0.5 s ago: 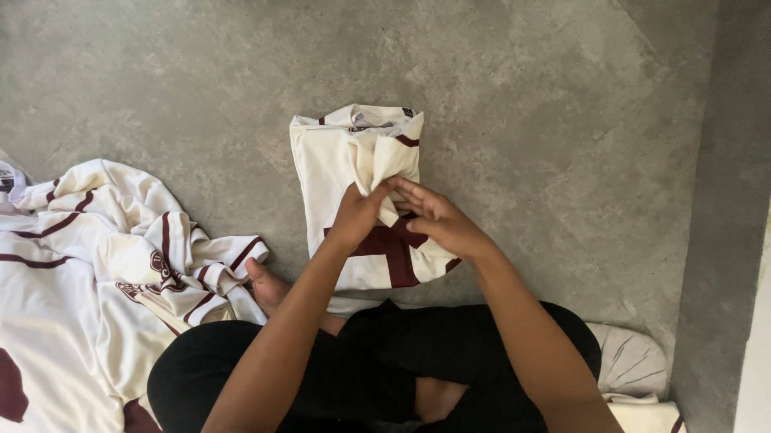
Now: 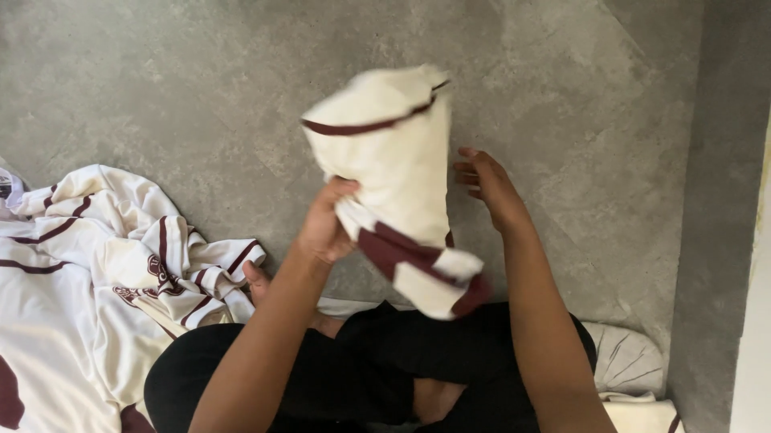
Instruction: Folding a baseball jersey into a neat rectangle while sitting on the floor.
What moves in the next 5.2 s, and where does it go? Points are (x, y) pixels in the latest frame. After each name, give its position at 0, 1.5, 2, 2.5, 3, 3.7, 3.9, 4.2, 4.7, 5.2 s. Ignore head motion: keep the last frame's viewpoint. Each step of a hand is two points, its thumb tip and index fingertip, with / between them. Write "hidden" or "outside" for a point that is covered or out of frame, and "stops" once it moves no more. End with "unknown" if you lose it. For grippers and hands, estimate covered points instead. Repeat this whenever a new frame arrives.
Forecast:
folded white and maroon baseball jersey: (392, 186) (402, 175) (401, 172) (403, 173) (402, 171) stops
left hand: (364, 172)/(389, 166) (321, 149)/(323, 145) (319, 151)/(314, 144) (330, 171)/(315, 173) (331, 167)/(312, 166) (319, 157)/(290, 130) (357, 172)/(348, 134) (342, 165)/(305, 138) (337, 161)/(323, 159) (336, 165)/(319, 162)
right hand: (471, 151)/(460, 152) (473, 155)/(467, 152) (478, 146)/(479, 138) (472, 162)/(480, 155) (469, 156)/(473, 148) (486, 146)/(513, 111) (441, 159)/(455, 123) (449, 155)/(475, 122) (457, 156)/(471, 152) (455, 161)/(479, 144)

